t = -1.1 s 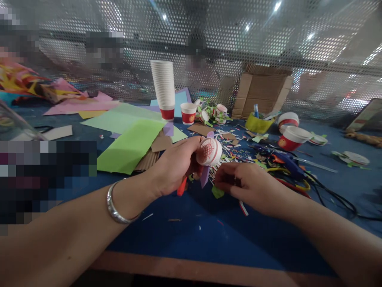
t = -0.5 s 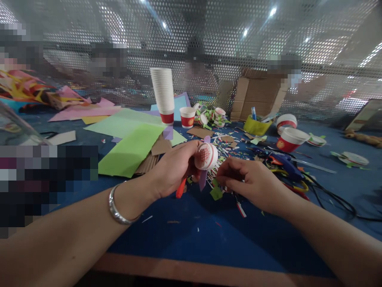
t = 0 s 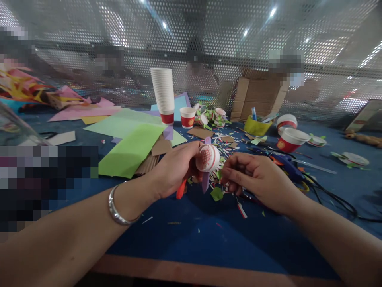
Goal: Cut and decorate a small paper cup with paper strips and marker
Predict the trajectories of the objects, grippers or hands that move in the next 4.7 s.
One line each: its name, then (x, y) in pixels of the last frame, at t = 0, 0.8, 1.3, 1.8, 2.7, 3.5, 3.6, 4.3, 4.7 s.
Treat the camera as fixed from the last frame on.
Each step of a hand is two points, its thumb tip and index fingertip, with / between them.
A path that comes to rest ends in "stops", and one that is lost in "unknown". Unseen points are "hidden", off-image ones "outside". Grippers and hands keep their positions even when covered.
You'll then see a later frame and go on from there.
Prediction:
small red-and-white paper cup with purple strips: (208, 158) (214, 174) (214, 174) (215, 175) (209, 156) (210, 157) (210, 158) (207, 159) (209, 164)
small green paper piece: (220, 174) (227, 167) (227, 167) (226, 166) (220, 143) (222, 144) (222, 145) (216, 144) (218, 149)
left hand: (206, 149)/(206, 161) (209, 162)/(210, 171) (209, 161)/(209, 171) (210, 163)/(211, 173) (205, 153)/(206, 158) (205, 154)/(204, 159) (205, 154)/(204, 159) (210, 157)/(211, 157) (214, 162)/(215, 164)
right hand: (220, 170)/(225, 177) (227, 166)/(233, 167) (225, 168)/(231, 168) (223, 169)/(232, 172) (221, 175)/(223, 178) (223, 190)/(216, 191) (223, 190)/(217, 193) (229, 170)/(229, 175) (231, 167)/(233, 171)

